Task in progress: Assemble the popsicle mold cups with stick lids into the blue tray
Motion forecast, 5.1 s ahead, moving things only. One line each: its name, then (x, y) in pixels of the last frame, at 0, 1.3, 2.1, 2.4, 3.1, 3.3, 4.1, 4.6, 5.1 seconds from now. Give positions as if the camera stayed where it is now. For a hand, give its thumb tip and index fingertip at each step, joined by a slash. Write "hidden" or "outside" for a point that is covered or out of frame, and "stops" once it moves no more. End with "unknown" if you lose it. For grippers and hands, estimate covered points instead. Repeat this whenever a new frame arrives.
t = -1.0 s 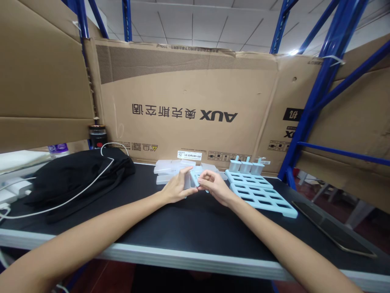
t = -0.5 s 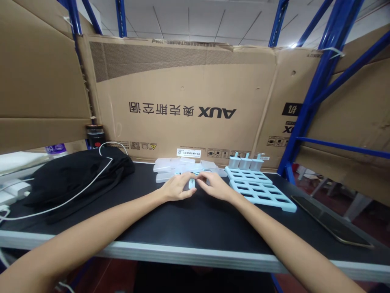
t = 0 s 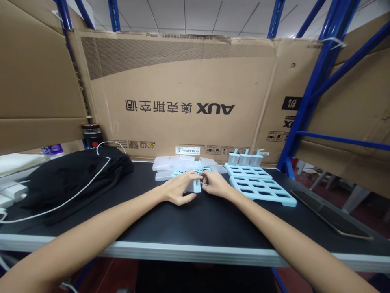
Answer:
translucent popsicle cup: (190, 186) (238, 157) (234, 161) (232, 162) (233, 162) stops
blue slotted lid: (197, 186) (239, 148) (235, 155) (232, 155) (234, 155) stops
blue popsicle stick: (200, 177) (239, 142) (234, 150) stops
translucent popsicle cup: hidden (220, 182) (220, 182) (220, 182) (220, 182) (220, 182) (210, 175) (201, 181) (202, 179)
blue slotted lid: hidden (194, 189) (194, 188) (194, 188) (196, 190) (195, 189) (195, 177) stops
left hand: (195, 195)/(201, 179) (195, 190)/(194, 185) (195, 188)/(194, 188) (195, 188)/(193, 188) (196, 189)/(194, 189) (195, 192)/(196, 190) (196, 177)/(194, 175) (195, 172)/(197, 174) (195, 171)/(202, 172)
right hand: (205, 183)/(199, 178) (239, 153)/(239, 148) (244, 158)/(241, 156) (239, 161)/(233, 157) (238, 162)/(233, 156) (238, 162)/(234, 156) (215, 182)/(211, 178) (201, 188)/(199, 182) (199, 179)/(199, 178)

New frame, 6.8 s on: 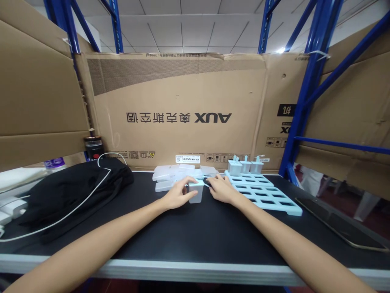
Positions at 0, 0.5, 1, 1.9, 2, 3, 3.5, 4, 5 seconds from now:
translucent popsicle cup: (196, 194) (197, 194) (198, 193) (198, 194) (199, 193) (247, 170) stops
blue slotted lid: (196, 183) (199, 190) (198, 183) (198, 184) (199, 184) (248, 163) stops
blue popsicle stick: (207, 186) (209, 186) (211, 167) (199, 177) (199, 178) (249, 159) stops
left hand: (196, 191)/(196, 184) (199, 199)/(197, 190) (199, 194)/(198, 189) (200, 196)/(197, 192) (200, 198)/(197, 192) (199, 195)/(198, 199) (197, 193)/(197, 200) (197, 193)/(197, 201) (187, 188)/(184, 186)
right hand: (210, 187)/(207, 183) (212, 189)/(209, 187) (206, 178)/(208, 177) (201, 185)/(199, 179) (201, 187)/(202, 183) (252, 166)/(250, 164) (253, 163)/(249, 162) (251, 167)/(246, 165) (215, 188)/(218, 181)

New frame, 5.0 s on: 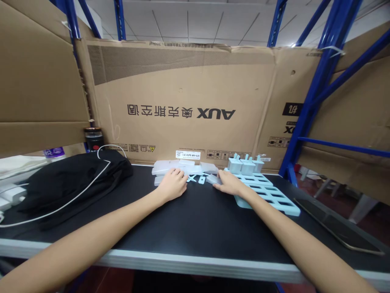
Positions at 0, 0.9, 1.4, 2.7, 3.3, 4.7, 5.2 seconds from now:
translucent popsicle cup: (214, 180) (216, 173) (209, 186) (202, 188) (199, 188) (188, 175) (187, 179)
blue slotted lid: hidden (193, 193) (197, 196) (201, 199) (199, 197) (198, 180) (196, 178)
left hand: (186, 183)/(184, 181) (196, 198)/(198, 190) (198, 204)/(198, 187) (195, 201)/(197, 192) (198, 197)/(194, 193) (192, 185)/(190, 172) (190, 184)/(190, 175)
right hand: (215, 184)/(217, 178) (219, 179)/(215, 169) (207, 183)/(206, 176) (206, 197)/(202, 182) (210, 199)/(200, 183) (214, 185)/(215, 183) (201, 181)/(206, 177)

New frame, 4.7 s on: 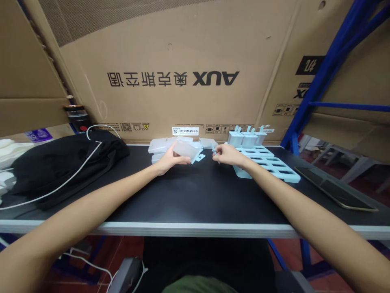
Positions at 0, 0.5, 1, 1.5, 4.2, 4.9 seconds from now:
translucent popsicle cup: (185, 149) (184, 152) (185, 154) (189, 158) (263, 142) (262, 142)
blue slotted lid: (197, 155) (195, 153) (198, 152) (189, 149) (264, 136) (264, 135)
blue popsicle stick: (214, 150) (210, 148) (205, 153) (188, 143) hidden hidden
left hand: (190, 159)/(188, 147) (188, 158)/(188, 149) (189, 155)/(191, 150) (192, 163)/(193, 150) (196, 165)/(194, 166) (195, 168)/(194, 169)
right hand: (214, 159)/(215, 157) (200, 154)/(205, 150) (200, 158)/(199, 151) (199, 160)/(196, 150) (259, 145)/(267, 136) (252, 138)/(251, 137)

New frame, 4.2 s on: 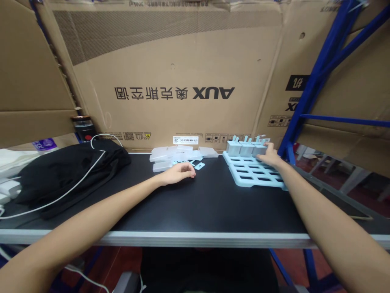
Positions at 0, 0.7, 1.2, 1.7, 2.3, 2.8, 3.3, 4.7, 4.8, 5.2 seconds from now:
translucent popsicle cup: hidden hidden hidden hidden (181, 160) (186, 167) (187, 170) stops
blue slotted lid: hidden hidden hidden hidden (213, 162) (214, 162) (214, 163) (190, 168) stops
blue slotted lid: (199, 166) (199, 166) (200, 168) (207, 169) stops
left hand: (195, 173)/(193, 175) (195, 176)/(194, 178) (182, 165)/(182, 160) (183, 167)/(184, 163) (189, 167)/(188, 153) (188, 173)/(190, 161) (185, 176)/(189, 168) (194, 174)/(194, 164) (195, 175)/(193, 166) (191, 175)/(192, 167)
right hand: (256, 154)/(263, 145) (249, 147)/(248, 146) (205, 174)/(199, 169) (198, 156)/(197, 153) (206, 149)/(211, 148) (209, 163)/(207, 160) (217, 164)/(214, 161) (208, 162)/(203, 161) (211, 165)/(204, 163) (207, 163)/(204, 160)

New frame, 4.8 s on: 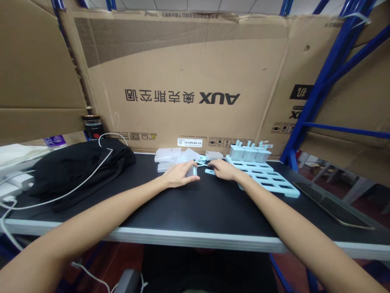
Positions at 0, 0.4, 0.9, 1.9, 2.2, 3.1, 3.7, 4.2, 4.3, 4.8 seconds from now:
translucent popsicle cup: (190, 171) (189, 172) (188, 167) (193, 172) (194, 172) (195, 172) (196, 173) (238, 155) stops
blue slotted lid: (195, 171) (194, 172) (195, 167) (197, 163) (197, 164) (198, 163) (199, 163) (240, 148) stops
blue popsicle stick: (204, 165) (205, 165) (216, 158) (205, 160) (203, 159) (202, 158) (201, 160) (239, 143) stops
left hand: (199, 177)/(198, 168) (196, 177)/(196, 169) (197, 175)/(196, 160) (198, 175)/(195, 168) (197, 175)/(195, 170) (198, 177)/(192, 174) (199, 178)/(193, 175) (198, 176)/(198, 178) stops
right hand: (214, 168)/(207, 166) (211, 166)/(208, 163) (217, 152)/(221, 154) (205, 161)/(206, 162) (205, 163)/(203, 158) (204, 165)/(202, 155) (201, 169)/(201, 164) (245, 152)/(242, 147) (246, 154)/(245, 149) (247, 153)/(245, 149)

